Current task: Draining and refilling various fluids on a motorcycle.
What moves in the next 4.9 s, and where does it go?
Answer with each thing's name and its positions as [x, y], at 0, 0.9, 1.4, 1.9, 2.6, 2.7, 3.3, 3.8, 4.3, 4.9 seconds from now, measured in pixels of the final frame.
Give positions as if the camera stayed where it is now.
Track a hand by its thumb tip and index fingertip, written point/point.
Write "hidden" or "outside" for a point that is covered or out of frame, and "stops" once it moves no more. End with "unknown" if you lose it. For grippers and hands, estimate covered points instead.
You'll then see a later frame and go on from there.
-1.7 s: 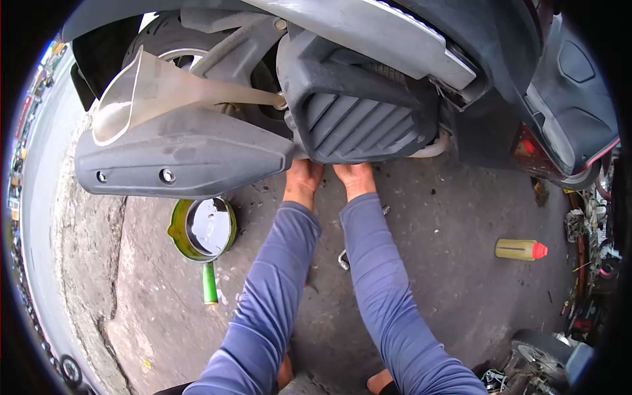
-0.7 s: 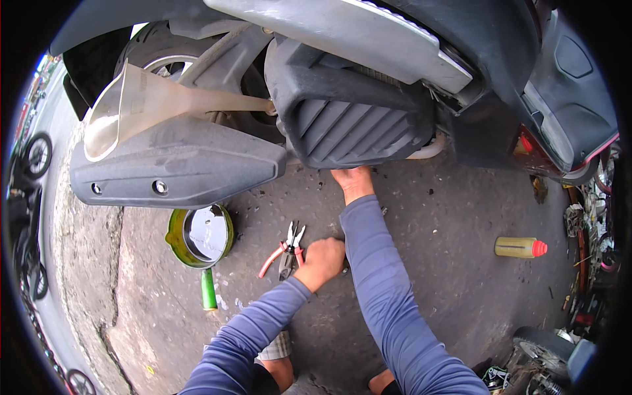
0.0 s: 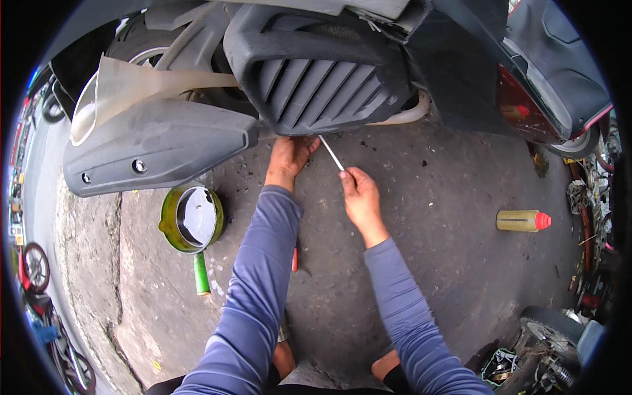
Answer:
L-shaped metal socket wrench: [334, 157] [322, 157] [308, 158] [364, 147] [374, 140] [374, 137] [371, 141] [374, 259] [362, 247] [362, 247]
gold motor oil bottle: [520, 221] [520, 221] [520, 221] [520, 221] [520, 221] [520, 221] [520, 221] [520, 223] [463, 228] [417, 239]
red bottle cap: [546, 221] [546, 221] [546, 221] [546, 221] [546, 221] [546, 221] [546, 221] [523, 226] [494, 232] [431, 232]
right hand: [341, 173]/[344, 178] [319, 171]/[320, 164] [297, 171]/[312, 154] [382, 152]/[376, 149] [406, 140]/[400, 132] [406, 139]/[401, 130] [396, 139]/[394, 141] [534, 215]/[542, 221] [507, 215]/[508, 226] [440, 243]/[438, 222]

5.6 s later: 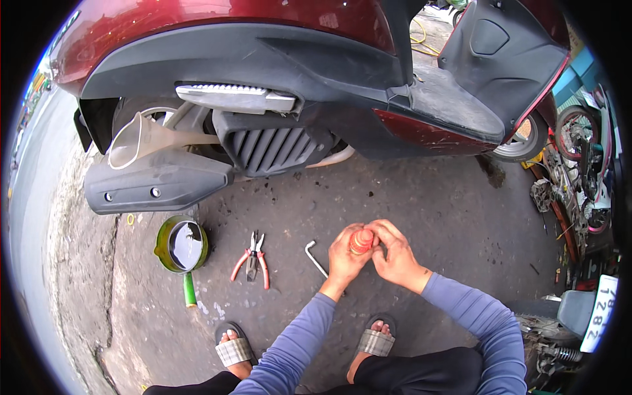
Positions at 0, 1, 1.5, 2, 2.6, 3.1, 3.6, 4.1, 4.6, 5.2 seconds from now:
gold motor oil bottle: [359, 245] [274, 331] [232, 329] [245, 314] [242, 272] [251, 264] [252, 264] [252, 263] [250, 263] [255, 337]
red-handled pliers: [253, 257] [253, 257] [253, 257] [253, 257] [271, 270] [276, 265] [275, 268] [272, 268] [274, 268] [249, 274]
dark-handled screwdriver: [251, 265] [251, 265] [281, 250] stops
red bottle cap: [363, 238] [264, 318] [200, 319] [220, 307] [227, 263] [242, 250] [244, 252] [244, 252] [241, 252] [249, 312]
left hand: [376, 246]/[365, 228] [281, 339]/[288, 317] [233, 340]/[229, 320] [249, 323]/[244, 305] [254, 280]/[241, 260] [263, 266]/[248, 246] [266, 265]/[251, 248] [264, 265]/[251, 249] [263, 265]/[252, 251] [257, 339]/[270, 325]
right hand: [377, 245]/[370, 229] [282, 274]/[277, 270] [300, 238]/[304, 234] [269, 267]/[280, 257] [283, 292]/[280, 285] [302, 289]/[300, 273] [303, 286]/[310, 281] [301, 288]/[309, 281] [300, 290]/[309, 280] [279, 265]/[284, 254]

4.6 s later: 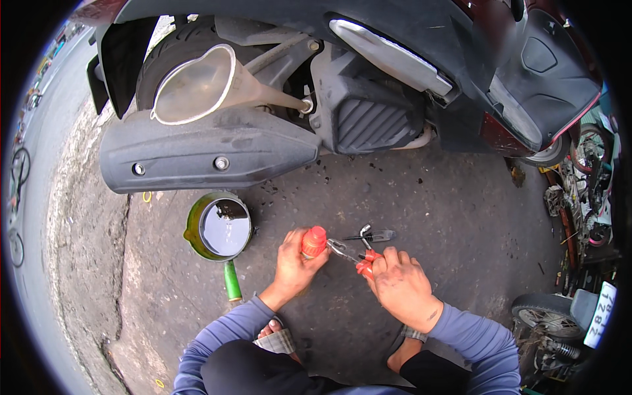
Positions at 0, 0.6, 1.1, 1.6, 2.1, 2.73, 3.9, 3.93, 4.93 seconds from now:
gold motor oil bottle: [312, 249] [323, 332] [326, 311] [312, 266] [315, 316] [311, 287] [317, 257] [317, 257] [328, 270]
red-handled pliers: [354, 256] [339, 265] [342, 235] [374, 246] [420, 199] [421, 206] [420, 218] stops
red bottle cap: [315, 238] [331, 307] [308, 281] [311, 252] [318, 303] [314, 271] [320, 251] [319, 250] [329, 264]
red plastic seal strip: hidden hidden [306, 251] [333, 242] [396, 180] [384, 187] stops
left hand: [328, 252]/[315, 235] [331, 334]/[343, 317] [315, 316]/[329, 298] [316, 275]/[319, 246] [332, 309]/[334, 292] [329, 287]/[328, 268] [325, 256]/[319, 241] [324, 257]/[319, 242] [335, 271]/[331, 254]
right hand: [372, 278]/[383, 268] [360, 252]/[366, 241] [364, 242]/[364, 231] [389, 259]/[395, 248] [427, 217]/[428, 211] [418, 220]/[424, 219] [315, 236]/[317, 228] [315, 236]/[316, 228] [332, 281]/[330, 267]

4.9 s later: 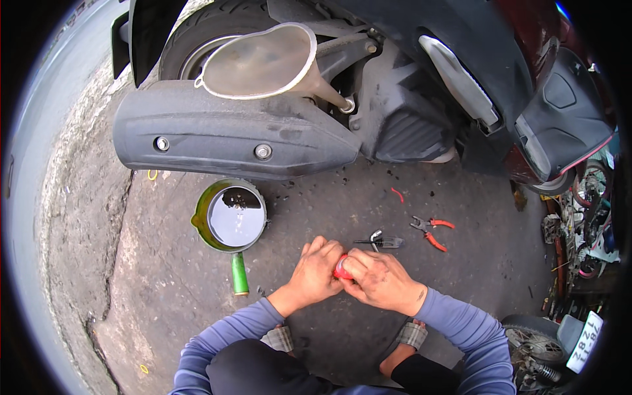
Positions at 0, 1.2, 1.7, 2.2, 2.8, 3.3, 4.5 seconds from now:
gold motor oil bottle: [340, 272] [297, 277] hidden hidden [289, 267] [292, 271] [325, 271]
translucent plastic funnel: [275, 66] [275, 66] [275, 66] [275, 66] [275, 66] [251, 54] [463, 243]
red bottle cap: [344, 267] [331, 271] [323, 262] [315, 253] [331, 280] [344, 302] [344, 302]
left hand: [345, 273]/[345, 256] [347, 281]/[345, 275] [341, 282]/[345, 272] [341, 260]/[341, 256] [341, 263]/[321, 271] [343, 261]/[325, 269] [349, 244]/[329, 251]
right hand: [346, 283]/[346, 270] [338, 285]/[343, 274] [340, 288]/[335, 270] [335, 281]/[327, 263] [364, 244]/[359, 229] [263, 88]/[284, 3] [384, 266]/[401, 245]

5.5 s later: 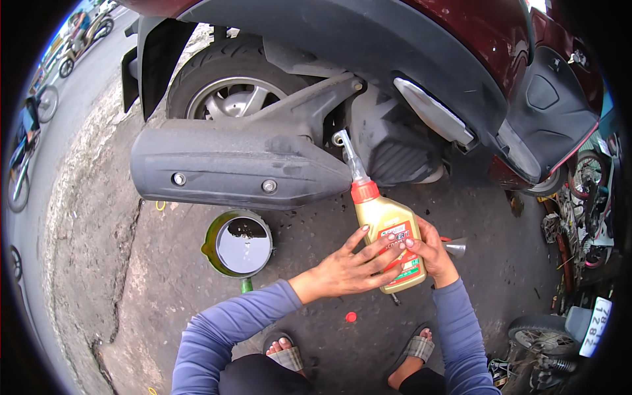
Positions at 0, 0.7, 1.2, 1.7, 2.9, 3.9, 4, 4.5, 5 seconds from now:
gold motor oil bottle: [391, 242] [280, 88] [301, 93] [289, 101] [309, 110] [319, 103] [309, 106] [323, 109] [282, 99]
left hand: [378, 273]/[397, 268] [250, 123]/[260, 69] [287, 130]/[290, 86] [298, 140]/[285, 108] [292, 110]/[286, 91] [333, 127]/[306, 79] [335, 134]/[298, 71] [326, 171]/[289, 76] [309, 140]/[295, 103]
right hand: [407, 241]/[397, 218] [357, 166]/[367, 80] [336, 142]/[356, 81] [339, 138]/[348, 74] [371, 119]/[359, 93] [334, 136]/[343, 73] [324, 150]/[347, 67] [306, 157]/[356, 61] [314, 140]/[339, 57]

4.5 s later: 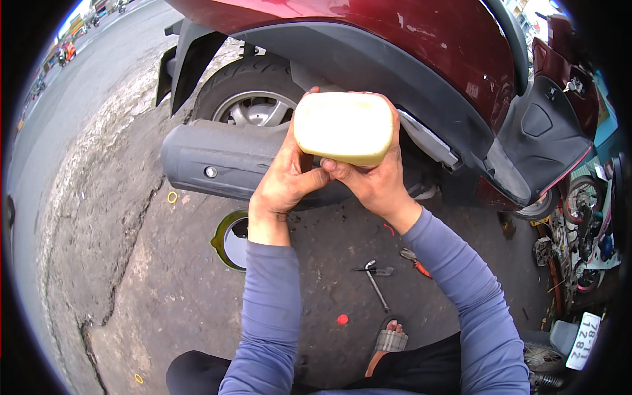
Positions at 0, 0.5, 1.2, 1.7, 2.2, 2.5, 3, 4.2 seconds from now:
gold motor oil bottle: [343, 129] [311, 117] [324, 122] [326, 134] [329, 128] [333, 125] [322, 115] [321, 127]
left hand: [341, 177]/[317, 99] [327, 153]/[319, 121] [321, 134]/[317, 117] [310, 128]/[314, 118] [329, 136]/[321, 114] [346, 161]/[334, 111] [334, 142]/[322, 119] [310, 121]/[305, 107]
right hand: [327, 165]/[371, 94] [333, 152]/[359, 90] [368, 135]/[367, 114] [362, 136]/[365, 120] [350, 146]/[352, 110] [331, 165]/[361, 85] [359, 139]/[361, 95] [365, 130]/[362, 113]

